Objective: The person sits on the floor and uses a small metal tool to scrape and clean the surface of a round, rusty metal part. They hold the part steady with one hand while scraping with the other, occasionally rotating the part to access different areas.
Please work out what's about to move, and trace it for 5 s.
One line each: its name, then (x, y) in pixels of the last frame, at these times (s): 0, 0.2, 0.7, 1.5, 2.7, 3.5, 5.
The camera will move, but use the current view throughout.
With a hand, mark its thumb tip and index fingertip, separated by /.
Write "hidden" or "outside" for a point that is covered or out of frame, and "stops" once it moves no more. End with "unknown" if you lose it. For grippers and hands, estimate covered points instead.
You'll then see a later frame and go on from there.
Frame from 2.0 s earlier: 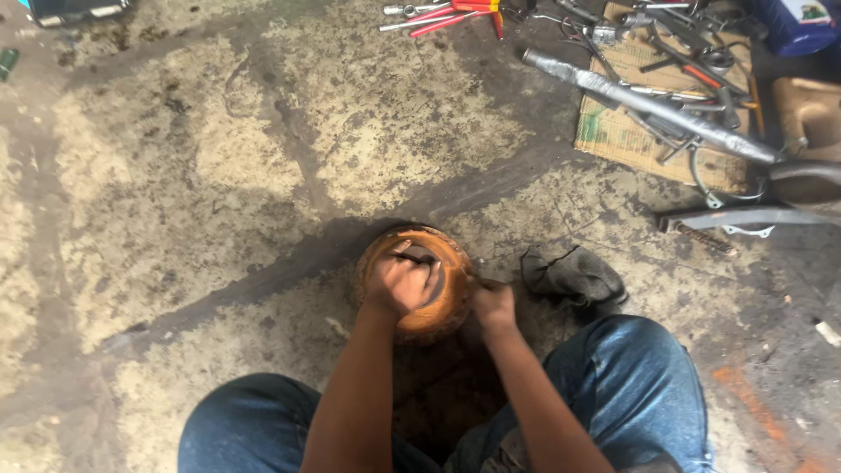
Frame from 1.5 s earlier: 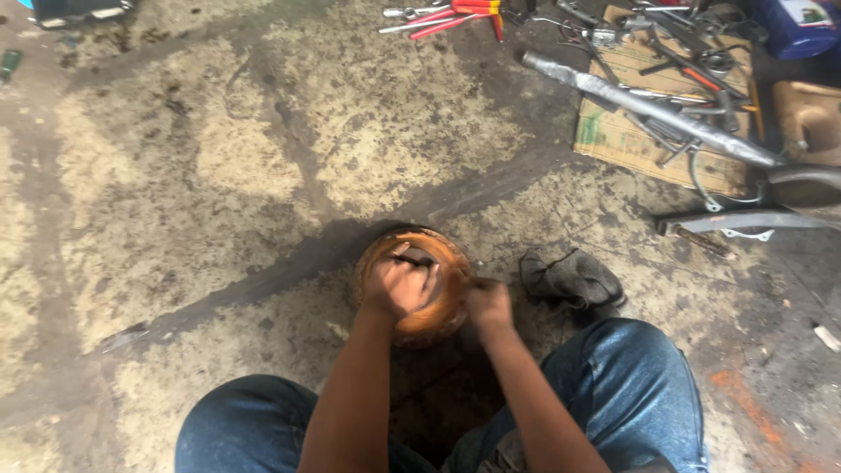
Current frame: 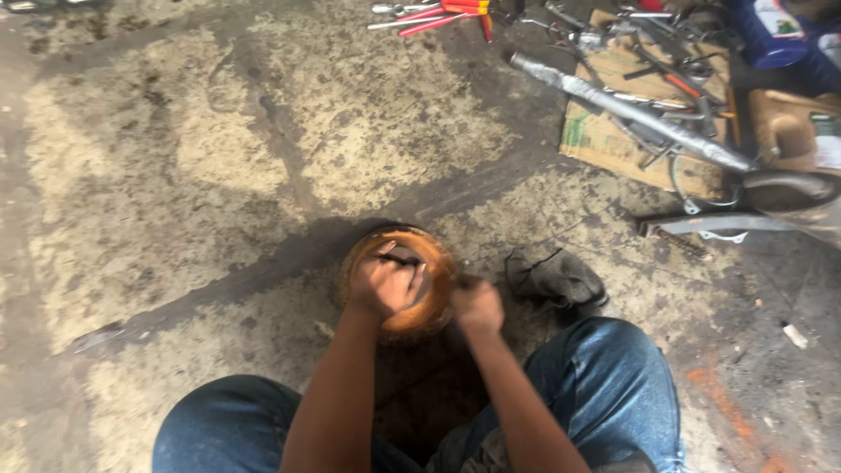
round rusty metal brake drum: (401, 281) (403, 280) (402, 280) (402, 293) (415, 313) (401, 288) (391, 287)
small green-handled screwdriver: (448, 277) (448, 278) (466, 277) (499, 275) (494, 332) (504, 312) (497, 317)
left hand: (422, 269)/(408, 278) (424, 266)/(412, 275) (421, 266)/(410, 275) (422, 272)/(410, 278) (405, 303)/(401, 298) (429, 259)/(415, 260) (419, 236)/(412, 257)
right hand: (451, 279)/(456, 279) (442, 273)/(455, 280) (444, 291)/(446, 287) (496, 267)/(487, 264) (488, 345)/(494, 334) (498, 312)/(502, 313) (495, 306)/(498, 310)

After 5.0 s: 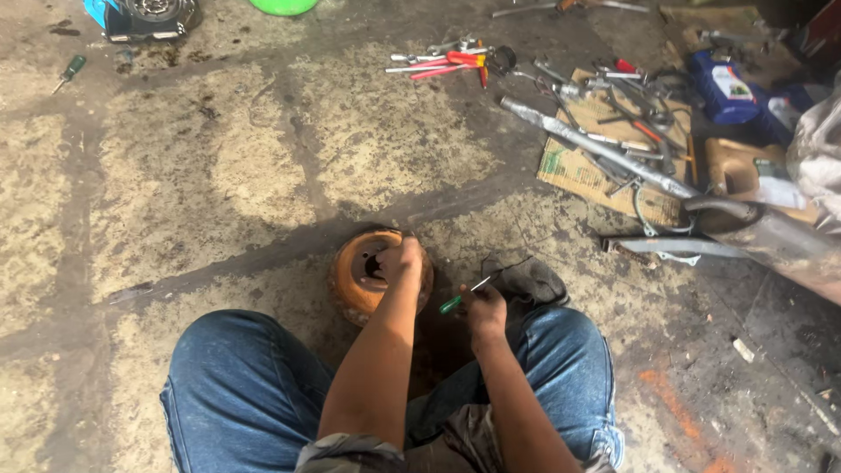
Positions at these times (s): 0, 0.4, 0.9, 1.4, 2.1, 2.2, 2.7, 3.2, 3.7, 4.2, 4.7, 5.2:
round rusty metal brake drum: (381, 276) (389, 280) (398, 275) (394, 273) (420, 272) (414, 273) (418, 269) stops
small green-handled screwdriver: (464, 296) (464, 293) (486, 292) (480, 295) (484, 290) (478, 288) (432, 288) (378, 263) (381, 251) (384, 254) (385, 252) (396, 256)
left hand: (407, 233)/(401, 254) (424, 244)/(407, 263) (417, 270)/(410, 269) (424, 236)/(407, 254) (432, 292)/(425, 270) (428, 290)/(421, 269) (431, 296)/(426, 295) (379, 277)/(378, 268) (380, 258)/(378, 254) (388, 276)/(380, 258) (384, 267)/(382, 254) (397, 273)/(391, 263)
right hand: (462, 286)/(465, 291) (464, 283)/(467, 287) (486, 281)/(488, 287) (482, 283)/(484, 291) (485, 281)/(487, 288) (478, 280)/(479, 285) (439, 293)/(435, 291) (413, 280)/(430, 237) (411, 279)/(426, 239) stops

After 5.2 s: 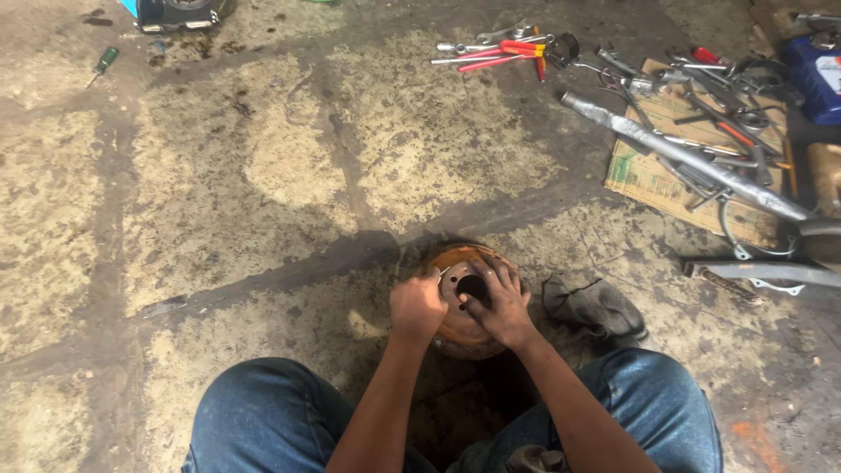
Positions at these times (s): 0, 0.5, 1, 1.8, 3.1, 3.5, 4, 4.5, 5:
small green-handled screwdriver: (440, 276) (432, 274) (425, 272) (433, 270) (403, 269) (419, 273) (423, 282) stops
left hand: (441, 297)/(434, 283) (439, 295)/(427, 281) (430, 289)/(427, 281) (432, 285)/(427, 272) (404, 295)/(387, 262) (412, 292)/(401, 264) (417, 300)/(411, 277) (416, 301)/(415, 291) (419, 299)/(417, 298)
right hand: (461, 302)/(473, 262) (461, 300)/(472, 261) (462, 302)/(473, 264) (461, 302)/(471, 266) (582, 250)/(497, 237) (462, 310)/(491, 257) (437, 333)/(462, 277) stops

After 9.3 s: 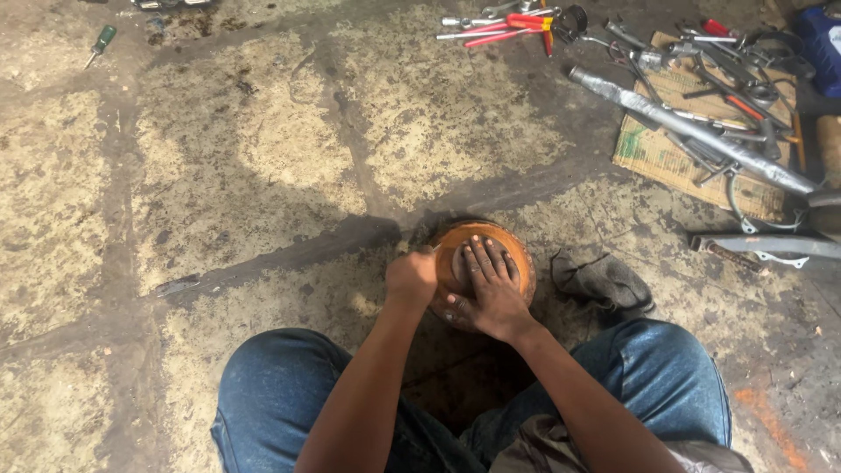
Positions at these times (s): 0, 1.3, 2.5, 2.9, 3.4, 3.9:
round rusty metal brake drum: (480, 273) (479, 272) (478, 273) (476, 272) (474, 275) (474, 291)
small green-handled screwdriver: (434, 251) (441, 244) (442, 263) (455, 258) (465, 260) (482, 279)
left hand: (430, 260)/(429, 258) (433, 261)/(434, 252) (440, 285)/(436, 278) (457, 270)/(453, 273) (454, 261)/(457, 254) (310, 345)/(371, 324)
right hand: (451, 298)/(470, 245) (451, 299)/(469, 244) (451, 304)/(470, 248) (453, 310)/(469, 247) (469, 278)/(464, 258) (480, 271)/(469, 282)

